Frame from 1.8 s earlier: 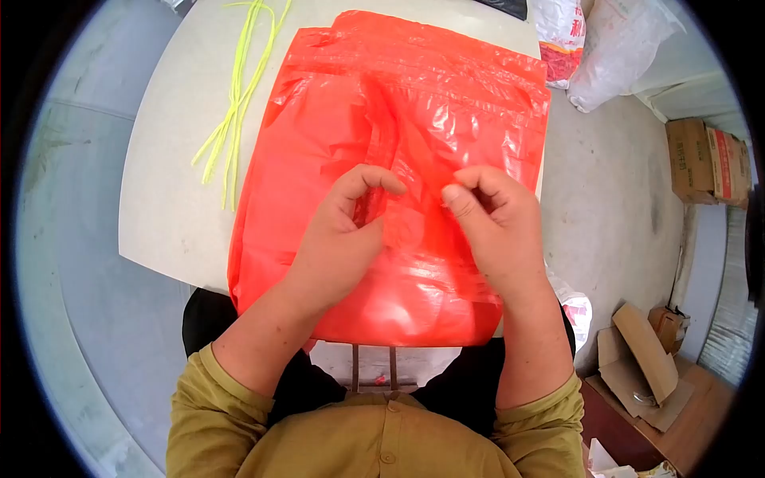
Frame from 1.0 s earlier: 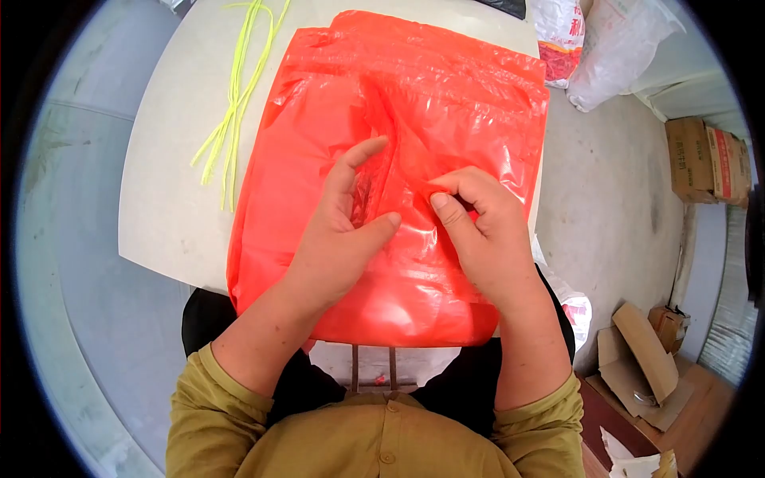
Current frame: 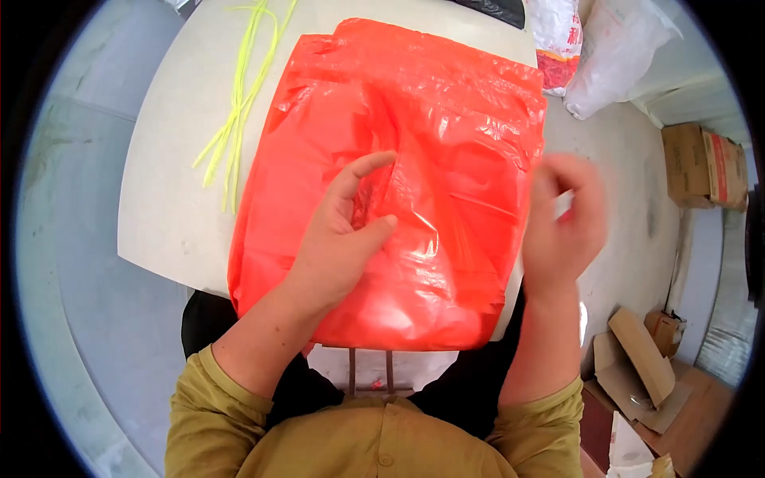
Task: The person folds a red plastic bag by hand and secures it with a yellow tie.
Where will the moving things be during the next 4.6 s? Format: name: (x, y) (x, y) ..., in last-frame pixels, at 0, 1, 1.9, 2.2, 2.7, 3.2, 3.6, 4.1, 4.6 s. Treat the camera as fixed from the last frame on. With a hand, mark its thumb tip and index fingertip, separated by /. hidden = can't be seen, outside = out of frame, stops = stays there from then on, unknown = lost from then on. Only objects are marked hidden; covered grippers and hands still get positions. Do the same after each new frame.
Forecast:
left hand: (393, 224)/(391, 157) (390, 224)/(397, 169) (395, 225)/(401, 165) (401, 224)/(380, 141) (398, 225)/(400, 170) (400, 226)/(397, 166) (397, 222)/(400, 161) (394, 222)/(393, 159) (394, 222)/(407, 176)
right hand: (512, 177)/(529, 163) (524, 158)/(531, 152) (438, 217)/(459, 187) (421, 215)/(436, 194) (447, 196)/(445, 196) (418, 219)/(429, 198) (462, 189)/(462, 182) (418, 214)/(433, 198) (510, 164)/(512, 158)

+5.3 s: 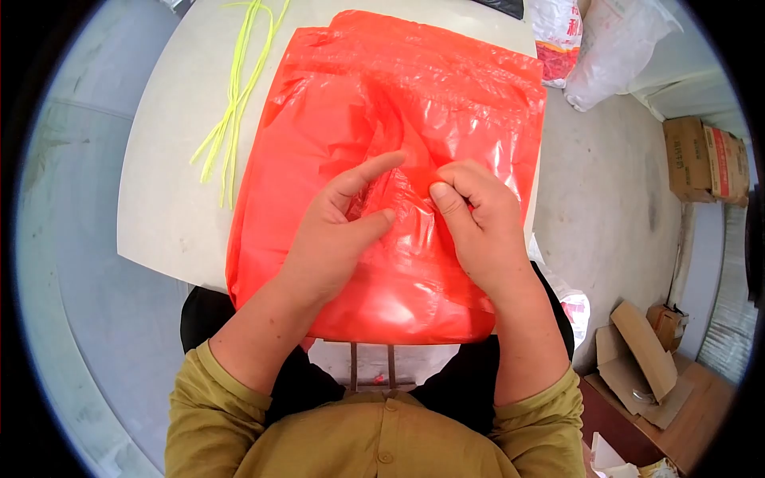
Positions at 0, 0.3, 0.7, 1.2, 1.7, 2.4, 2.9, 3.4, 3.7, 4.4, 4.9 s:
left hand: (393, 218)/(397, 156) (393, 216)/(397, 153) (392, 215)/(393, 153) (392, 214)/(398, 157) (396, 217)/(395, 153) (393, 216)/(394, 154) (394, 216)/(400, 160) (397, 219)/(398, 156) (394, 216)/(397, 154) (394, 219)/(407, 174) (395, 219)/(404, 169)
right hand: (433, 190)/(437, 189) (523, 155)/(528, 150) (421, 200)/(432, 194) (516, 155)/(530, 150) (418, 203)/(431, 188) (408, 220)/(428, 186) (452, 183)/(454, 180) (415, 212)/(429, 189) (434, 192)/(438, 191) (450, 178)/(446, 187) (421, 212)/(430, 195)

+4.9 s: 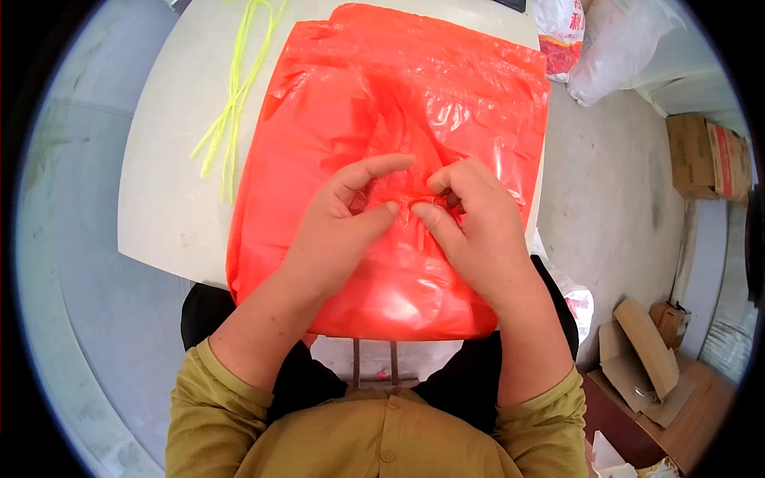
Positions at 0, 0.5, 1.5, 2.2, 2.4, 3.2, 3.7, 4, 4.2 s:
right hand: (424, 205)/(433, 188) (546, 146)/(550, 140) (542, 145)/(540, 141) (447, 185)/(450, 181) (531, 145)/(532, 139) (449, 183)/(447, 179) (408, 218)/(425, 186) (424, 201)/(429, 190) (430, 196)/(429, 186)

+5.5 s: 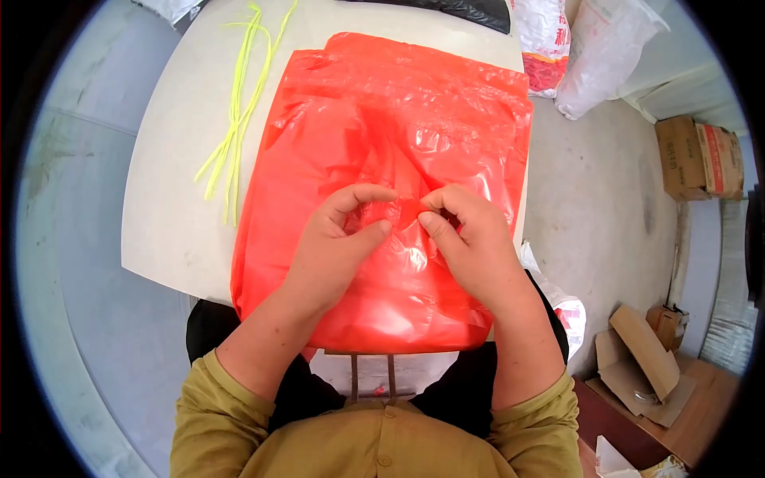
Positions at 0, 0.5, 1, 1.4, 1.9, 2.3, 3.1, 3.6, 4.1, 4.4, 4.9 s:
left hand: (389, 225)/(393, 197) (381, 224)/(374, 166) (386, 230)/(368, 153) (389, 230)/(370, 152) (388, 221)/(371, 163) (392, 226)/(375, 155) (385, 222)/(383, 169) (385, 224)/(389, 168) (382, 222)/(385, 171) (383, 224)/(389, 172) (386, 223)/(384, 166)
right hand: (425, 220)/(431, 209) (398, 245)/(413, 208) (418, 225)/(422, 213) (513, 175)/(522, 171) (397, 239)/(414, 214) (435, 209)/(433, 204) (411, 226)/(424, 222) (442, 207)/(438, 211) (407, 230)/(420, 225) (486, 177)/(493, 169) (401, 234)/(417, 215)

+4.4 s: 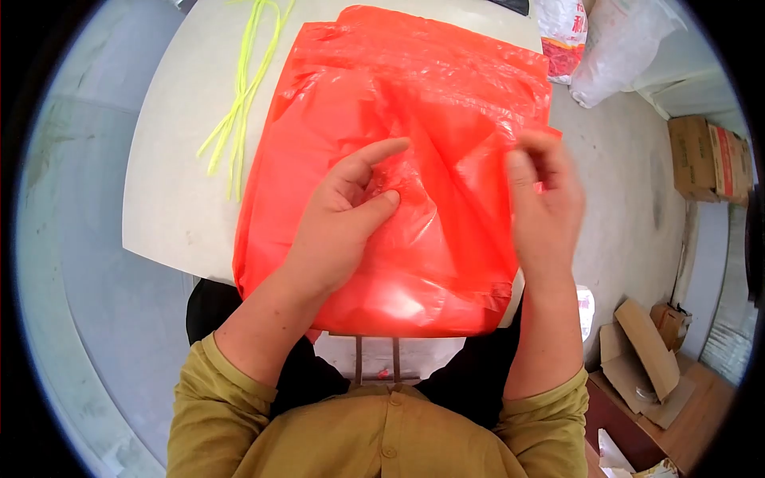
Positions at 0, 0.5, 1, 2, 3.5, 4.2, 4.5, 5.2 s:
left hand: (398, 198)/(405, 144) (401, 196)/(400, 137) (403, 202)/(403, 140) (401, 195)/(385, 130) (406, 198)/(405, 160) (401, 194)/(398, 164) stops
right hand: (509, 153)/(516, 145) (417, 210)/(434, 189) (474, 173)/(474, 172) (448, 229)/(471, 224) (437, 209)/(441, 203) (417, 232)/(432, 208) (427, 218)/(441, 208) (415, 226)/(429, 203)

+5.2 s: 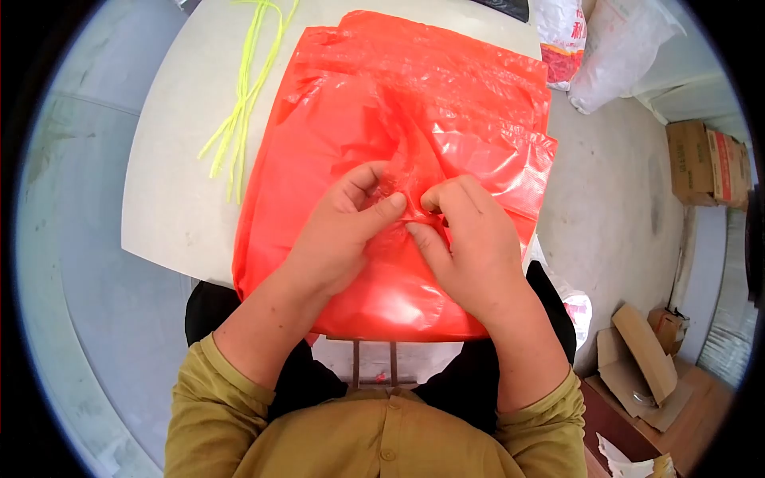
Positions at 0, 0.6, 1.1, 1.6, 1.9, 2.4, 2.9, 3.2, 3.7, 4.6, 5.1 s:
right hand: (415, 230)/(429, 208) (513, 185)/(532, 165) (419, 223)/(433, 211) (472, 218)/(496, 193) (416, 223)/(434, 206) (504, 179)/(517, 167) (420, 222)/(438, 209) (441, 213)/(447, 202) (409, 237)/(429, 211) (435, 237)/(471, 207) (427, 223)/(435, 208)

